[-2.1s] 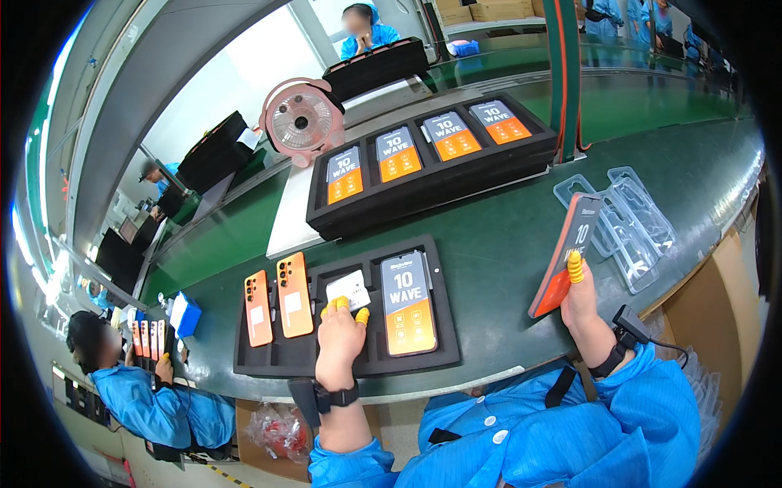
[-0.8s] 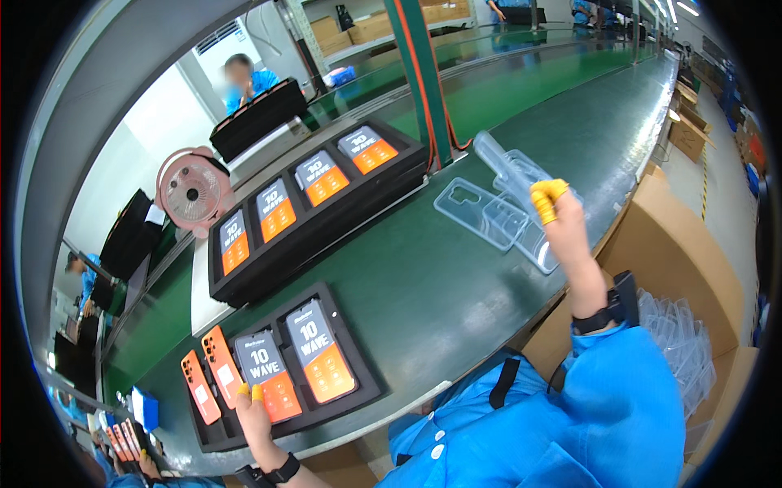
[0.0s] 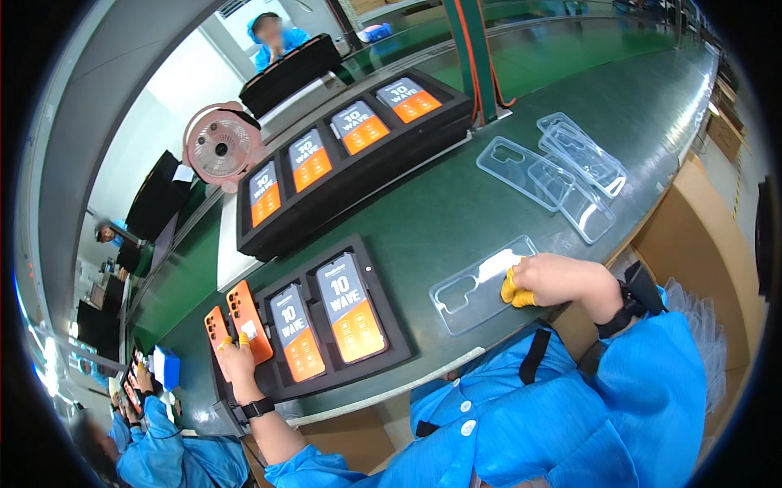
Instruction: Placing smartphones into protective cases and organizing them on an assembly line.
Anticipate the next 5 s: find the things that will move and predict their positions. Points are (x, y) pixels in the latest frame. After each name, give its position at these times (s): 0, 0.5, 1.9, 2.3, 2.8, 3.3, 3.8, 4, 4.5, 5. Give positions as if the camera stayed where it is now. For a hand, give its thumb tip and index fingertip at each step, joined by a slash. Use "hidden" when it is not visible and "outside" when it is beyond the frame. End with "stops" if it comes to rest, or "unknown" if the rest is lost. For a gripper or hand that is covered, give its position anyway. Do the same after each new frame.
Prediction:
orange smartphone: (248, 322) (247, 320) (450, 296) (455, 293) (443, 297) (410, 327) (412, 290) (405, 293) (253, 349) (258, 349)
clear phone case: (485, 284) (487, 292) (444, 302) (448, 296) (443, 295) (414, 321) (418, 286) (414, 288) hidden hidden
clear phone case: (522, 173) (522, 173) (522, 173) (522, 173) (522, 173) (522, 173) (522, 173) (522, 173) (523, 173) (483, 277)
left hand: (241, 332)/(229, 337) (231, 324)/(234, 322) (466, 346)/(407, 292) (439, 319)/(419, 308) (430, 331)/(408, 291) (419, 334)/(414, 311) (417, 329)/(410, 316) (416, 332)/(405, 322) (253, 365)/(259, 363) (221, 346)/(224, 352)
right hand: (520, 301)/(510, 293) (489, 271)/(480, 253) (451, 318)/(457, 240) (461, 331)/(456, 237) (455, 311)/(463, 266) (405, 346)/(411, 296) (406, 317)/(414, 275) (409, 330)/(411, 280) (533, 192)/(528, 182) (497, 286)/(512, 276)

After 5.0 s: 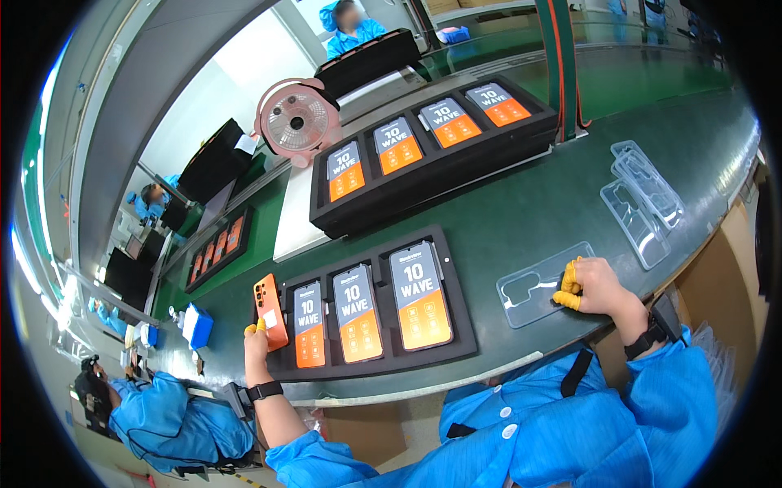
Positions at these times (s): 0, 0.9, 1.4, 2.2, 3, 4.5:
orange smartphone: (270, 312) (496, 254) (558, 284) (522, 287) (476, 276) (278, 329)
clear phone case: (546, 285) (562, 286) (544, 296) (512, 291) (486, 269) hidden
left hand: (262, 316)/(263, 323) (479, 292)/(472, 274) (520, 333)/(502, 273) (501, 312)/(484, 299) (479, 324)/(467, 317) (252, 338)/(232, 338)
right hand: (557, 296)/(571, 290) (488, 262)/(487, 243) (557, 314)/(542, 263) (519, 308)/(518, 241) (475, 300)/(476, 260) (496, 278)/(495, 248)

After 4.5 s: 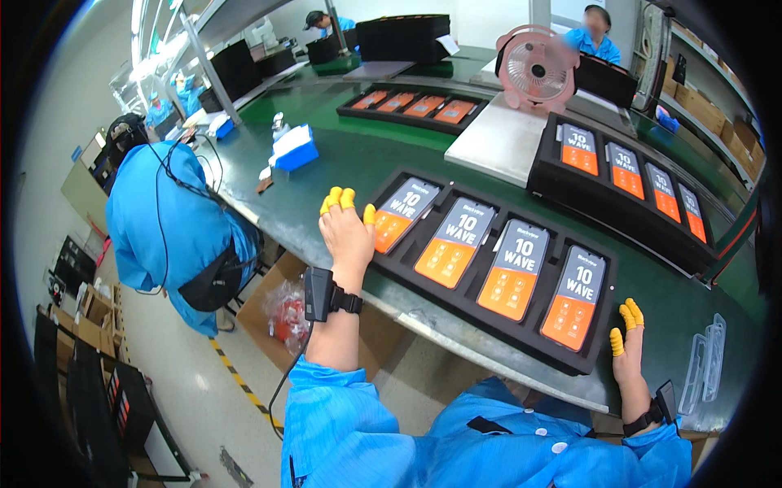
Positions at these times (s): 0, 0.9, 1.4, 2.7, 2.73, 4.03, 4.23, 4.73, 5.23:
orange smartphone: (513, 270) (683, 155) (666, 180) stops
orange smartphone: (455, 242) (603, 113) (617, 157) (630, 155) stops
orange smartphone: (402, 215) (523, 68) (572, 131) (584, 131) stops
black foam tray: (485, 259) (631, 139) (630, 175) (625, 163) stops
black foam tray: (412, 106) (412, 106) (412, 106) (428, 104) (427, 104) (444, 167) (456, 191) (595, 277) (595, 277)
orange smartphone: (455, 112) (455, 112) (455, 112) (451, 111) (450, 111) (441, 190) (450, 216) (544, 256) (566, 276)
orange smartphone: (424, 106) (424, 106) (424, 106) (432, 103) (432, 104) (444, 159) (458, 186) (604, 284) (604, 284)
orange smartphone: (396, 102) (396, 102) (396, 102) (415, 98) (414, 98) (451, 133) (477, 159) (683, 302) (683, 302)
clear phone case: (693, 373) (693, 373) (693, 373) (693, 373) (693, 373) (693, 373) (693, 373) (693, 373) (669, 365)
left hand: (367, 203)/(344, 186) (432, 72)/(440, 71) (510, 124)/(507, 120) (464, 132)/(450, 117) (459, 130)/(447, 115) (420, 240)/(410, 221) (430, 272)/(424, 251) (537, 317)/(532, 293) (550, 276)/(545, 258)
right hand: (610, 328)/(622, 305) (732, 233)/(733, 202) (711, 228)/(716, 208) (592, 284)/(592, 273) (592, 283)/(591, 272) (587, 286)/(583, 280) (589, 341)/(585, 333) (673, 357)/(688, 344) (633, 367)/(641, 349)

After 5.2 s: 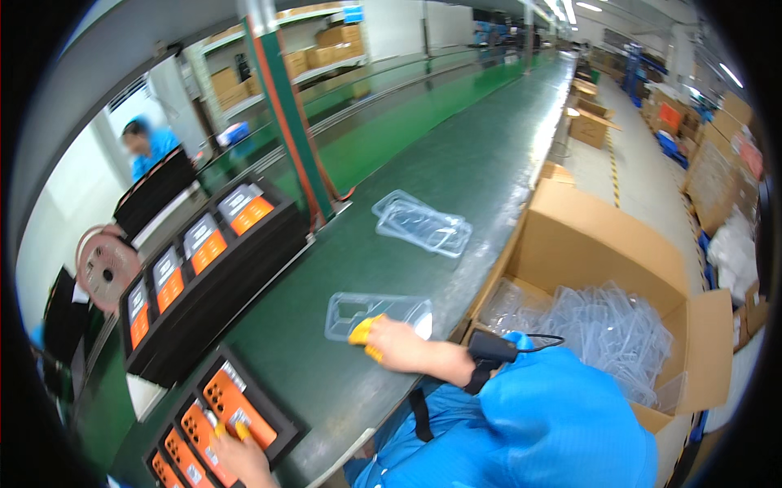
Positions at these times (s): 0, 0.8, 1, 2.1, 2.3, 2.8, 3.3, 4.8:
orange smartphone: (240, 409) (216, 405) (258, 362) (337, 378) (328, 382) (326, 389) (329, 393) (307, 385)
clear phone case: (379, 317) (382, 351) (382, 351) (332, 385) (321, 386) (318, 391) (321, 395) (300, 388)
left hand: (234, 424)/(219, 420) (211, 404)/(212, 396) (244, 376)/(240, 360) (352, 433)/(269, 378) (340, 419)/(300, 392) (327, 418)/(310, 406) (324, 420)/(307, 408) (327, 413)/(315, 403)
right hand: (369, 349)/(354, 336) (350, 352)/(335, 324) (313, 346)/(305, 327) (364, 397)/(332, 332) (344, 398)/(327, 332) (338, 397)/(328, 347) (339, 403)/(340, 358) (311, 408)/(300, 368)

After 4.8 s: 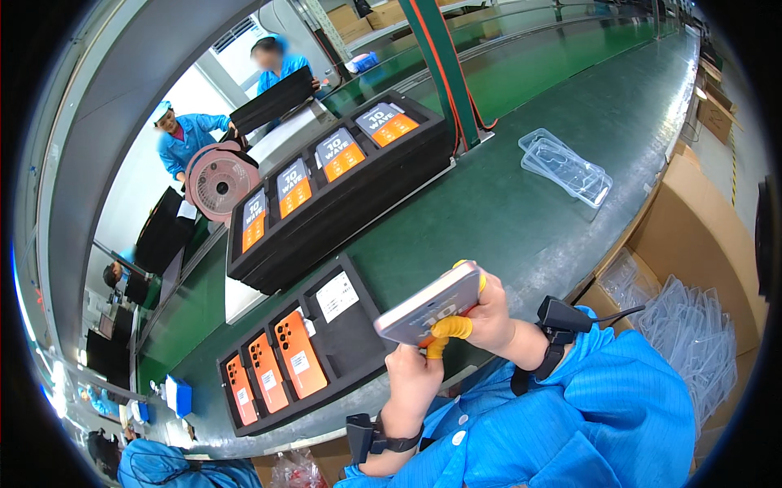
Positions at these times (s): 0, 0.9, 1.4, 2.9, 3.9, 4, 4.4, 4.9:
orange smartphone: (428, 307) (339, 321) stops
orange smartphone: (299, 355) (299, 355) (296, 349) (479, 312) (447, 313) (450, 314) (474, 295) (445, 304)
clear phone case: (569, 172) (533, 211) (483, 306) (480, 312) (418, 315) (419, 315) (427, 294) (405, 303)
left hand: (434, 342)/(426, 329) (304, 343)/(291, 347) (294, 368)/(282, 366) (453, 357)/(423, 309) (409, 342)/(384, 330) (403, 342)/(377, 333) (419, 342)/(403, 310) (426, 324)/(416, 326)
right hand: (431, 332)/(431, 287) (543, 190)/(545, 182) (467, 292)/(457, 283) (493, 331)/(474, 302) (446, 333)/(436, 261) (444, 327)/(434, 263) (432, 312)/(438, 285) (428, 319)/(435, 290)

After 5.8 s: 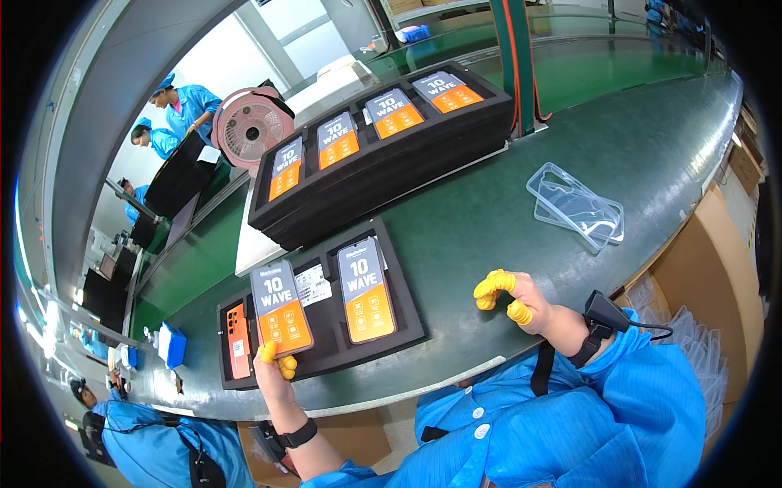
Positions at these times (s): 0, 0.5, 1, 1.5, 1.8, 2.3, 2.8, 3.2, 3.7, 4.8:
orange smartphone: (281, 307) (316, 307) stops
orange smartphone: hidden (268, 322) (276, 299) (285, 272) (458, 254) (527, 301) (498, 288) (488, 292) (479, 289) (450, 270)
clear phone case: (573, 204) (573, 204) (555, 187) (517, 276) (517, 276) (517, 276) (482, 295) (475, 294) (475, 288) (459, 261)
left hand: (266, 337)/(279, 334) (266, 336)/(262, 336) (293, 318)/(285, 317) (317, 293)/(318, 287) (443, 306)/(423, 278) (478, 337)/(454, 275) (465, 337)/(428, 272) (463, 317)/(445, 299) (452, 303)/(435, 291) (459, 310)/(453, 297)
right hand: (511, 312)/(479, 292) (515, 264)/(519, 235) (563, 216)/(566, 204) (494, 292)/(486, 255) (463, 258)/(459, 247) (540, 316)/(530, 285) (506, 317)/(500, 245) (486, 323)/(502, 242) (487, 296)/(507, 260) (453, 283)/(462, 262)

